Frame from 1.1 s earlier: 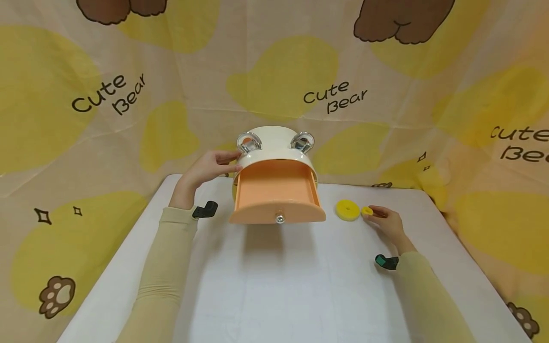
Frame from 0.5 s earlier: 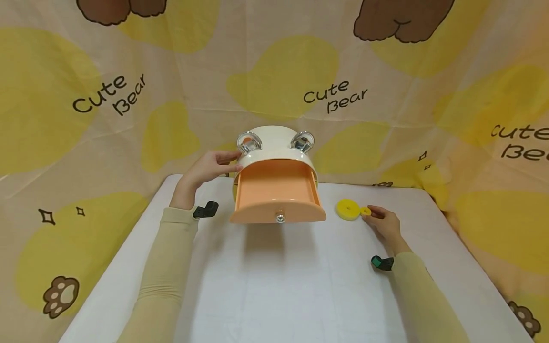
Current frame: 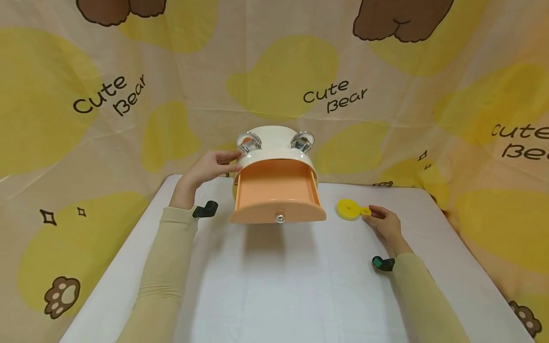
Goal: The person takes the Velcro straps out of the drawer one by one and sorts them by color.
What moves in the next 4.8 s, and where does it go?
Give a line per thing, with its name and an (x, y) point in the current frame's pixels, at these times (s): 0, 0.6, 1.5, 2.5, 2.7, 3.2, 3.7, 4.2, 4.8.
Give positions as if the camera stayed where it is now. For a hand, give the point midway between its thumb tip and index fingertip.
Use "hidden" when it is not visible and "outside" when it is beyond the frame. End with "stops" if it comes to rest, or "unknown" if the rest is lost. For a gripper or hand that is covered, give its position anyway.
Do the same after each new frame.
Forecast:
right hand: (365, 211) (369, 211) (369, 213) (340, 217) (332, 220) (307, 227) (287, 226) (280, 223) (279, 211)

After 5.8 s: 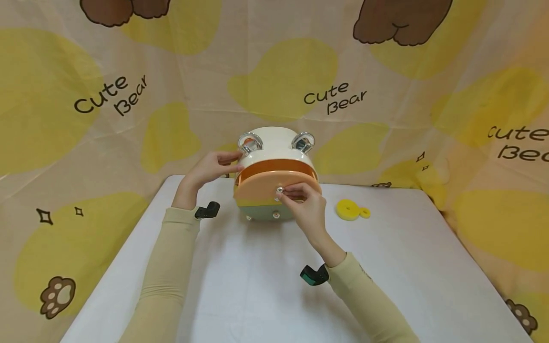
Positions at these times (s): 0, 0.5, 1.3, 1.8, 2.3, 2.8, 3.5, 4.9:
right hand: (278, 194) (277, 185) (276, 179) (277, 179) (277, 178) (275, 179) (280, 192) (274, 199)

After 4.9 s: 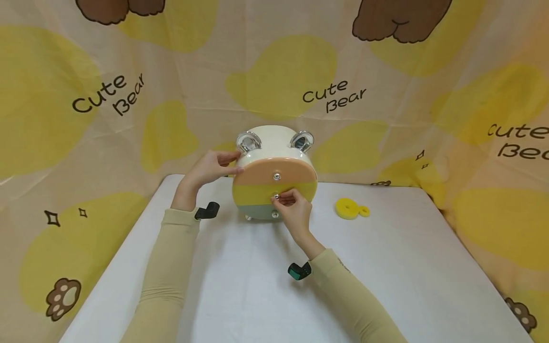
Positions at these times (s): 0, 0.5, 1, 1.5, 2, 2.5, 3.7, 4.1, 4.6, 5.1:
yellow drawer: (274, 195) (275, 196) (276, 198) (277, 202) (278, 207) (278, 211) (279, 220) stops
right hand: (272, 198) (272, 200) (273, 204) (275, 211) (276, 218) (277, 225) (278, 237) (277, 237) (286, 233) (298, 209)

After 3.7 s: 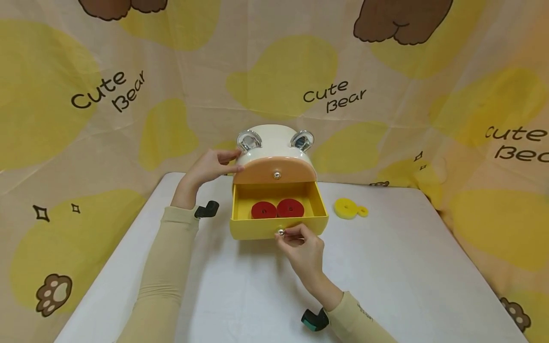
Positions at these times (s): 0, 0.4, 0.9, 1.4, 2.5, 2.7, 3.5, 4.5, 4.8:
right hand: (278, 236) (277, 236) (286, 232) (299, 208) (280, 198) (280, 200) (282, 207) stops

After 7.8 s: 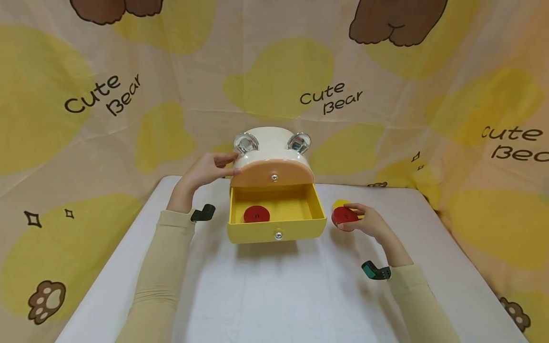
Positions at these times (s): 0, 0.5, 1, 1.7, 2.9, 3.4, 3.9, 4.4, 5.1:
right hand: (340, 215) (340, 221) (341, 228) (345, 227) (349, 221) (347, 213) (338, 203) (323, 194) (292, 193)

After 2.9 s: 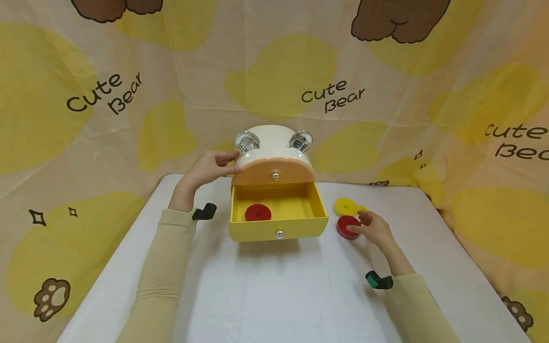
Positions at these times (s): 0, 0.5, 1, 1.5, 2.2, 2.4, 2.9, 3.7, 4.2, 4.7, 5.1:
right hand: (350, 220) (349, 211) (340, 202) (325, 193) (293, 192) (284, 194) (269, 202) (258, 212) (258, 214) (259, 214) (264, 213)

